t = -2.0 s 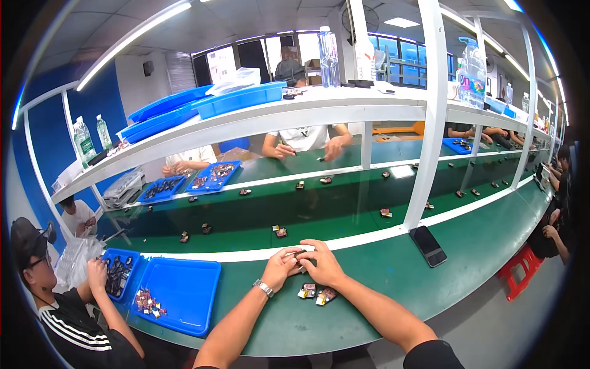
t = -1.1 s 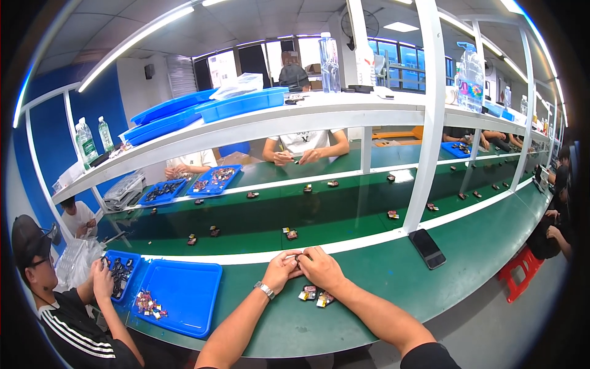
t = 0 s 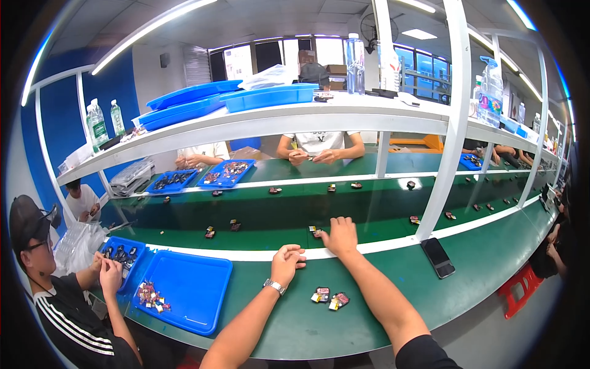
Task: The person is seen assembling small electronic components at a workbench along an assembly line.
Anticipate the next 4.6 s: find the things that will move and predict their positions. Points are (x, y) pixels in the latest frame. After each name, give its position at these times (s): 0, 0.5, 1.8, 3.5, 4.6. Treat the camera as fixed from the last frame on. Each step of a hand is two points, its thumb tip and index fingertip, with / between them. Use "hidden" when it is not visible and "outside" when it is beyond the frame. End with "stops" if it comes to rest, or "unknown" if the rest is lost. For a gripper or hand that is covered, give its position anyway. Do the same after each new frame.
small black electronic module with pink and yellow parts: (375, 232) (410, 206) stops
small black electronic module with pink and yellow parts: (316, 232) (308, 265) (329, 261) (335, 254) (332, 247)
left hand: (297, 252)/(299, 248) (302, 249)/(312, 253) (315, 261)/(319, 254) (311, 266)/(315, 258) (309, 263)/(312, 255)
right hand: (323, 234)/(332, 224) (316, 269)/(310, 244) (324, 270)/(322, 266) (317, 271)/(315, 266) (316, 266)/(316, 262)

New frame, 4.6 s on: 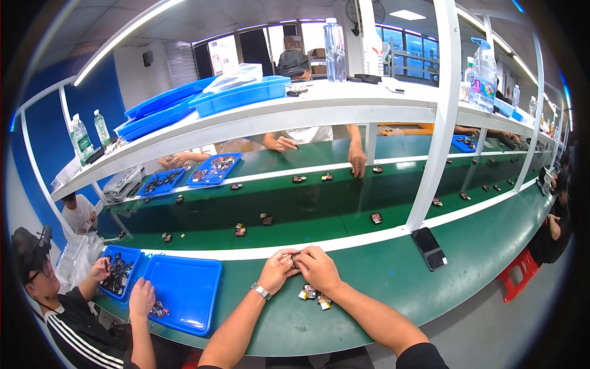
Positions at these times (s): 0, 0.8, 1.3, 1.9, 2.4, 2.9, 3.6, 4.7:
small black electronic module with pink and yellow parts: (296, 260) (300, 254) (304, 226) (324, 226) stops
small black electronic module with pink and yellow parts: (266, 220) (266, 220) (266, 220) (282, 226) (291, 271) (289, 266) (293, 264) (295, 267)
left hand: (293, 260)/(296, 252) (294, 260)/(295, 251) (278, 255)/(280, 249) (283, 253)/(284, 251) (290, 259)/(299, 264) (291, 262)/(296, 255) stops
right hand: (299, 263)/(298, 260) (298, 263)/(298, 258) (316, 230)/(319, 222) (292, 230)/(299, 219) (307, 271)/(298, 253) (306, 270)/(294, 261) (301, 270)/(300, 267) (297, 270)/(295, 265)

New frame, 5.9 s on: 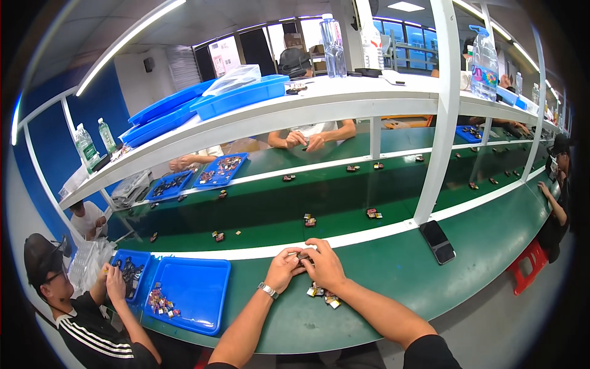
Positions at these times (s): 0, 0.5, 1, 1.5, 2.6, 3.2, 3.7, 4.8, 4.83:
small black electronic module with pink and yellow parts: (302, 258) (300, 258) (303, 258) (303, 231) (318, 226) stops
small black electronic module with pink and yellow parts: (309, 220) (309, 220) (309, 220) (309, 220) (290, 278) (299, 267) (302, 266) (309, 266) (309, 266)
left hand: (298, 257)/(300, 250) (299, 257)/(301, 250) (301, 258)/(303, 251) (297, 254)/(293, 240) (300, 257)/(310, 254) (302, 259)/(306, 253) (308, 267)/(311, 256) (303, 262)/(308, 255) (303, 262)/(308, 255)
right hand: (305, 260)/(304, 255) (307, 262)/(306, 257) (307, 261)/(307, 257) (300, 237)/(302, 227) (313, 275)/(307, 253) (312, 264)/(311, 258) (314, 267)/(312, 264) (308, 269)/(308, 264) (308, 269)/(308, 264)

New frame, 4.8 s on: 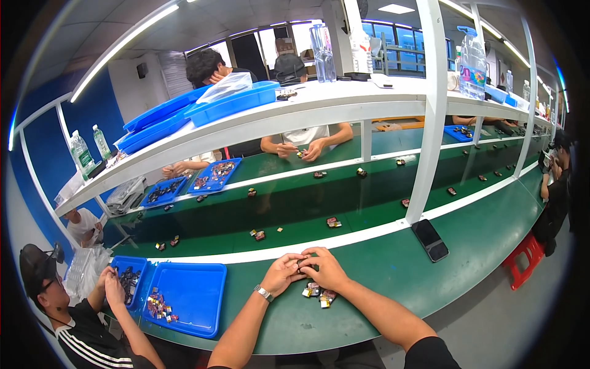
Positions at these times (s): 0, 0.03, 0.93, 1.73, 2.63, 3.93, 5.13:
small black electronic module with pink and yellow parts: (301, 265) (302, 265) (304, 263) (305, 262) (301, 259) hidden (337, 225)
small black electronic module with pink and yellow parts: (258, 235) (258, 235) (258, 235) (258, 235) (258, 235) (258, 235) (294, 262)
left hand: (297, 264)/(302, 257) (297, 264)/(302, 257) (296, 263)/(298, 256) (295, 262)/(298, 255) (296, 262)/(297, 253) (287, 256)/(285, 248) (295, 259)/(296, 252)
right hand: (303, 271)/(302, 266) (303, 271)/(302, 266) (303, 269)/(300, 264) (304, 263)/(303, 260) (302, 263)/(301, 258) (300, 233)/(308, 219) (304, 261)/(302, 257)

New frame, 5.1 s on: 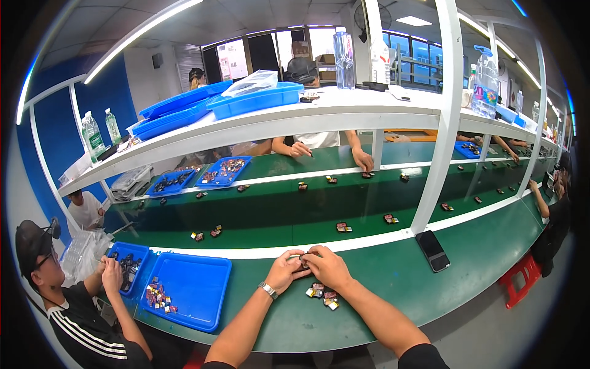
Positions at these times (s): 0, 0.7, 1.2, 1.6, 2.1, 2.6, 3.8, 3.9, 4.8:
small black electronic module with pink and yellow parts: (303, 261) (307, 262) (307, 263) (306, 265) (305, 262) (305, 261) (303, 262) (303, 261) (334, 239)
left hand: (301, 260)/(302, 253) (305, 268)/(308, 256) (303, 263)/(306, 256) (302, 263)/(305, 256) (302, 263)/(302, 256) (301, 263)/(302, 256) (301, 262)/(304, 254) (302, 262)/(305, 255) (276, 248)/(276, 250)
right hand: (310, 262)/(309, 258) (312, 266)/(311, 263) (310, 269)/(309, 266) (308, 268)/(306, 265) (306, 267)/(304, 264) (307, 267)/(303, 263) (309, 266)/(305, 260) (310, 266)/(306, 260) (311, 234)/(313, 221)

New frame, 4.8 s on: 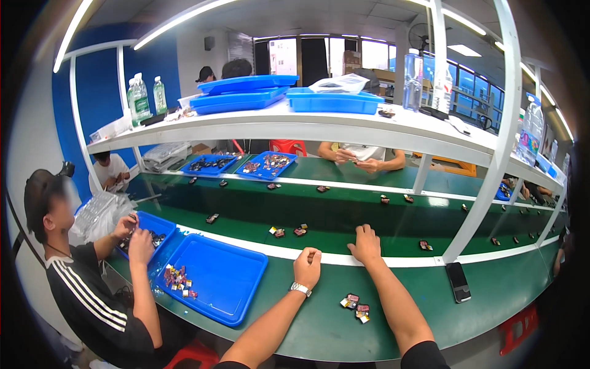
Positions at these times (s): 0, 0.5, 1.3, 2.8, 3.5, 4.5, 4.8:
small black electronic module with pink and yellow parts: (368, 254) (384, 245) stops
small black electronic module with pink and yellow parts: (301, 231) (305, 227) (367, 279) (375, 273) stops
left hand: (317, 252)/(317, 253) (315, 247)/(314, 253) (339, 269)/(344, 268) (339, 280)/(346, 267) (338, 272)/(344, 265) (340, 271)/(339, 271) (339, 273)/(343, 268)
right hand: (351, 244)/(357, 231) (310, 236)/(324, 222) (351, 279)/(350, 261) (347, 280)/(345, 277) stops

